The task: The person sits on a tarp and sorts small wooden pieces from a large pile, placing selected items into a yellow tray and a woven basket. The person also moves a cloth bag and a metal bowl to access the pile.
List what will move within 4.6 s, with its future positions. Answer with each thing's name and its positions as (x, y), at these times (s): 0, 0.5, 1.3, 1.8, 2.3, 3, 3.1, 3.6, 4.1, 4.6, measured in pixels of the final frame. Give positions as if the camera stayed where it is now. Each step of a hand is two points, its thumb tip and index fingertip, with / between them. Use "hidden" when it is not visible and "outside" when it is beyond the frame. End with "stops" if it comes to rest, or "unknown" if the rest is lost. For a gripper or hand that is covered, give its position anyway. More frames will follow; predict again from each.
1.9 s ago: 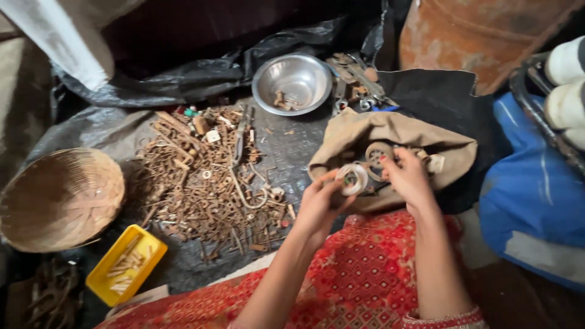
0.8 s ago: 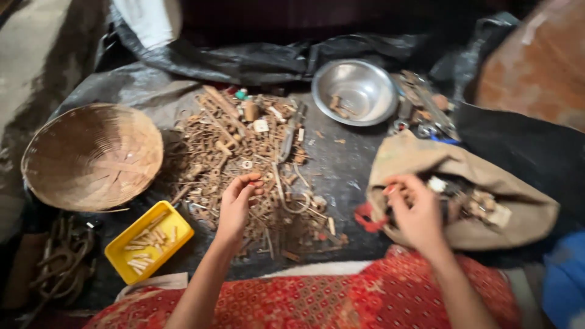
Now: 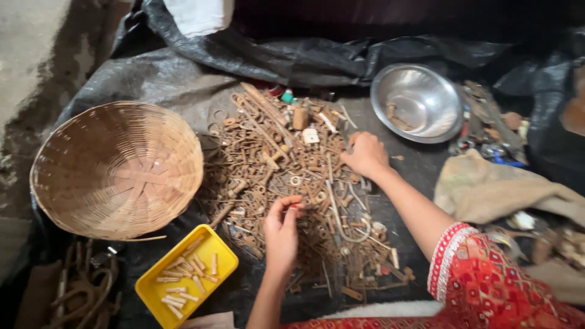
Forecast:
grey-handled tool: (387, 206) (425, 259) (461, 261) (460, 257) (574, 244) (553, 222) stops
beige cloth bag: (516, 215) (516, 215) (516, 215) (516, 215) (517, 223) (502, 215) stops
long rusty looped rod: (256, 128) (256, 128) (256, 128) (256, 128) (256, 128) (256, 128) (256, 128) (256, 128) (262, 146) (219, 193)
left hand: (294, 204)/(301, 198) (423, 271)/(430, 252) (455, 278)/(453, 272) (459, 273)/(457, 266) (532, 248)/(512, 215) (379, 249)/(377, 231) (341, 243)/(341, 226) (274, 209)/(274, 197) (259, 199)/(260, 187) (221, 259)/(212, 235)
right hand: (344, 154)/(352, 143) (455, 293)/(447, 265) (502, 293)/(497, 276) (497, 285)/(494, 267) outside outside (565, 237)/(569, 232) (300, 176)/(297, 178) (294, 172)/(291, 188) outside/(248, 318)

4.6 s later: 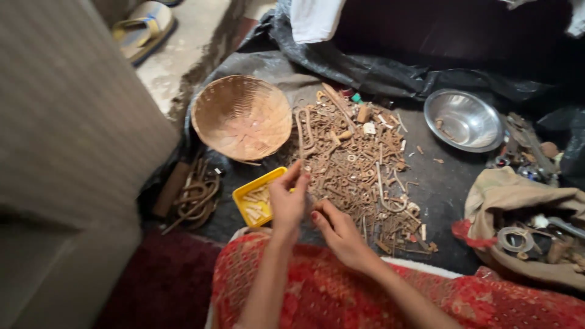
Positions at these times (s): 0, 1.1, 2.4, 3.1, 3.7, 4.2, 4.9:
long rusty looped rod: (303, 146) (207, 207) stops
flat rusty bar: (337, 101) (337, 101) (357, 144) (309, 171) (207, 181) (218, 197) (218, 197)
left hand: (307, 176)/(302, 161) (315, 157)/(311, 144) (316, 166)/(316, 160) (313, 185)/(313, 180) (201, 191)/(192, 188) (288, 189)/(283, 176) (310, 173)/(298, 157)
right hand: (316, 215)/(317, 217) (337, 187)/(334, 188) (352, 162)/(364, 166) (309, 200)/(308, 208) (363, 215)/(352, 213) (380, 224)/(368, 221) (328, 157)/(334, 135)

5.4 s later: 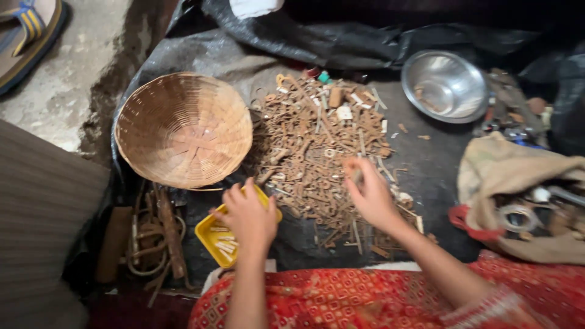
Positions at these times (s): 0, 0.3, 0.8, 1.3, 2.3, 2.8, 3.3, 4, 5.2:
small wooden knob: (350, 164) (552, 201) (564, 229) stops
yellow plastic tray: (233, 228) (240, 231) (262, 240) (257, 238) stops
small cream wall plug: (420, 224) (420, 224) (420, 224) (420, 224) hidden hidden (432, 223) hidden hidden
left hand: (274, 198)/(247, 178) (276, 211)/(250, 190) (301, 235)/(262, 203) (299, 262)/(278, 204) (369, 255)/(371, 223) (368, 254)/(375, 223) (366, 260)/(370, 228) (336, 234)/(347, 243) (328, 224)/(330, 221)
right hand: (349, 180)/(350, 161) (557, 220)/(571, 210) (472, 242)/(493, 213) (371, 254)/(359, 226) (423, 212)/(418, 196) (437, 192)/(441, 194) (430, 229)/(435, 221) (404, 230)/(400, 222) (417, 212)/(400, 207)

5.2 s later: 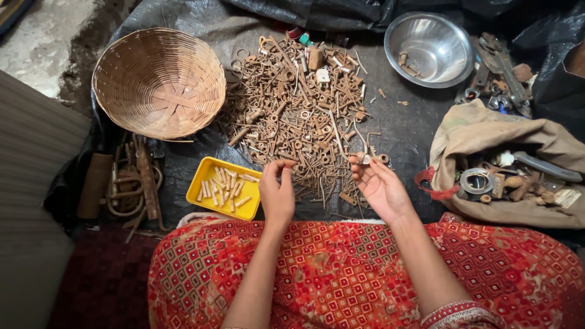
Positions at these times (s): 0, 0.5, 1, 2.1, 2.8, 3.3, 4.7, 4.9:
small round metal fitting: (364, 159) (361, 172) (361, 174) hidden hidden hidden hidden hidden
left hand: (286, 167)/(290, 165) (299, 172)/(301, 170) (301, 173)/(303, 170) (300, 172)/(302, 169) (302, 173)/(295, 159) (302, 170)/(296, 159) (332, 193)/(337, 179) (332, 192)/(334, 180)
right hand: (374, 160)/(359, 156) (369, 166)/(354, 164) (369, 163)/(355, 164) (526, 164)/(531, 146) (318, 163)/(318, 136) (311, 150)/(305, 139) (344, 191)/(343, 180) (342, 191)/(342, 182)

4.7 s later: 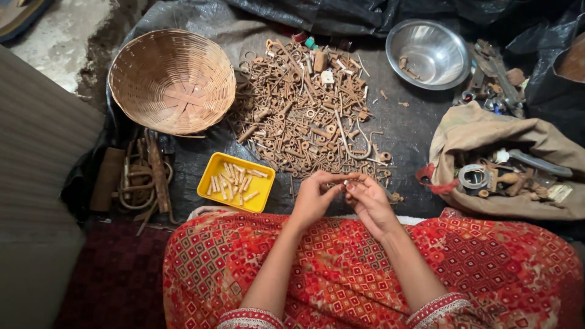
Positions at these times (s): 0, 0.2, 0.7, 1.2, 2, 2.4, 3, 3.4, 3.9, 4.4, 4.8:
small rusty bolt: (346, 183) (344, 181) (349, 189) (358, 190) hidden hidden hidden hidden hidden hidden hidden
white square switch piece: (326, 78) (326, 78) (326, 78) (326, 78) (326, 78) (326, 78) (326, 78) (326, 78) (327, 70) (288, 114) (288, 112)
left hand: (342, 188)/(347, 174) (341, 186)/(343, 175) (342, 191)/(349, 179) (265, 166)/(264, 159) (254, 173)/(249, 164) (258, 172)/(255, 162) (275, 165)/(277, 160) (298, 150)/(298, 145) (292, 104)/(294, 98) (273, 102)/(292, 100) (271, 100)/(290, 96)
right hand: (352, 186)/(352, 176) (351, 187)/(350, 178) (350, 188)/(348, 181) (362, 182)/(360, 178) (323, 189)/(322, 176) (290, 196)/(291, 187) (328, 186)/(324, 179) (340, 162)/(339, 148) (327, 74)/(337, 71) (313, 67)/(318, 55) (312, 53)/(318, 46)

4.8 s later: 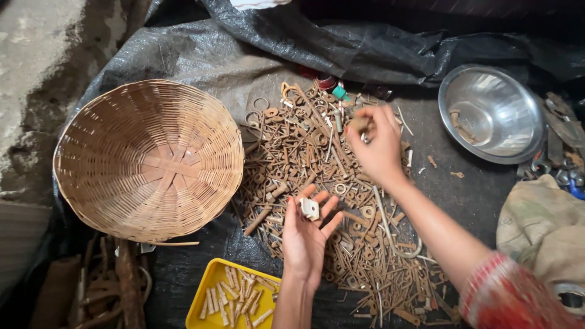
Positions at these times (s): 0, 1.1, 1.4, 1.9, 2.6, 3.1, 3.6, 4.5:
brown cylindrical block: (359, 124) (310, 212) (316, 209) (321, 222) (317, 222) (315, 216) (316, 216) hidden
old toothbrush: hidden (344, 95) (335, 149) (300, 225) (296, 224) (293, 218) (296, 228) outside
teal-capped small bottle: (340, 92) (358, 119) (372, 183) (337, 250) (335, 246) (330, 243) (332, 254) outside
red and dark brown plastic fittings: (326, 83) (326, 83) (326, 83) (326, 83) (324, 82) (340, 94) (367, 166) outside
left hand: (289, 199)/(315, 187) (294, 196)/(312, 187) (301, 200)/(312, 187) (308, 201)/(323, 192) (302, 199)/(316, 190) (301, 195)/(314, 186) (301, 202)/(318, 191) outside
right hand: (347, 128)/(356, 119) (349, 115)/(352, 111) (353, 177)/(353, 171) (363, 107)/(364, 84) (329, 89)/(327, 72) (344, 105)/(346, 95) (382, 152)/(368, 162) outside

